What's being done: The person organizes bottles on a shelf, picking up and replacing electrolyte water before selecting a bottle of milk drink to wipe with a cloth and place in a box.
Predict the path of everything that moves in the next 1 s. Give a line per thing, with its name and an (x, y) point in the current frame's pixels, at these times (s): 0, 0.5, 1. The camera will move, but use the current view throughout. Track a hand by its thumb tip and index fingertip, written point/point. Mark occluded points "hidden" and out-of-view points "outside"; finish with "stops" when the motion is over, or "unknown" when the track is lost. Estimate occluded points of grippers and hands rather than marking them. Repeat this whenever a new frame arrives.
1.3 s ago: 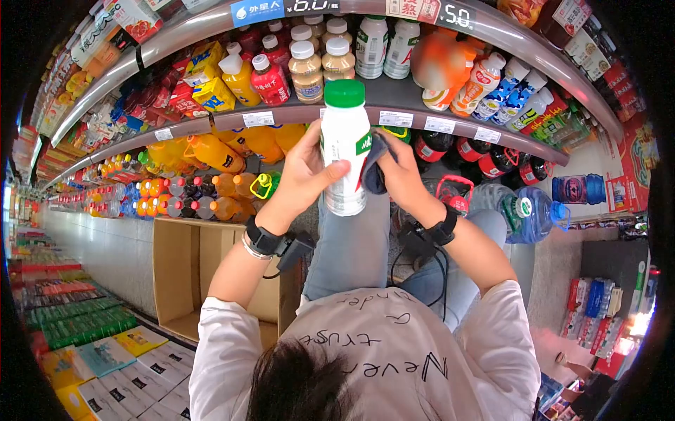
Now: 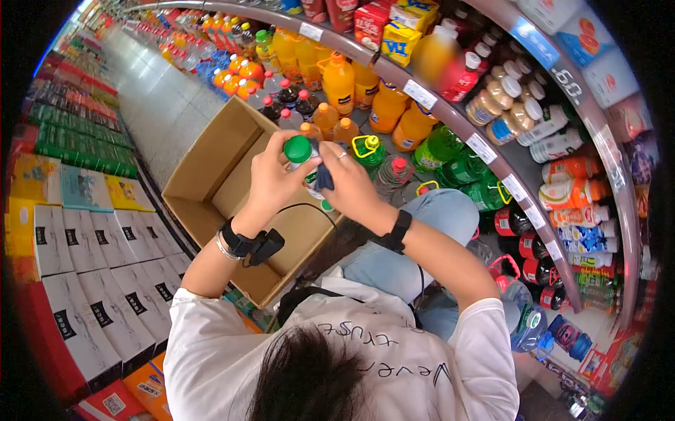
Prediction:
white milk drink bottle with green cap: (305, 166) (277, 183) (308, 211)
dark blue-gray cloth: (324, 177) (309, 174) (329, 158)
left hand: (317, 160)/(302, 138) (284, 183)/(267, 174) (313, 212)/(301, 202)
right hand: (324, 187)/(320, 143) (317, 183)/(304, 159) (337, 168)/(329, 147)

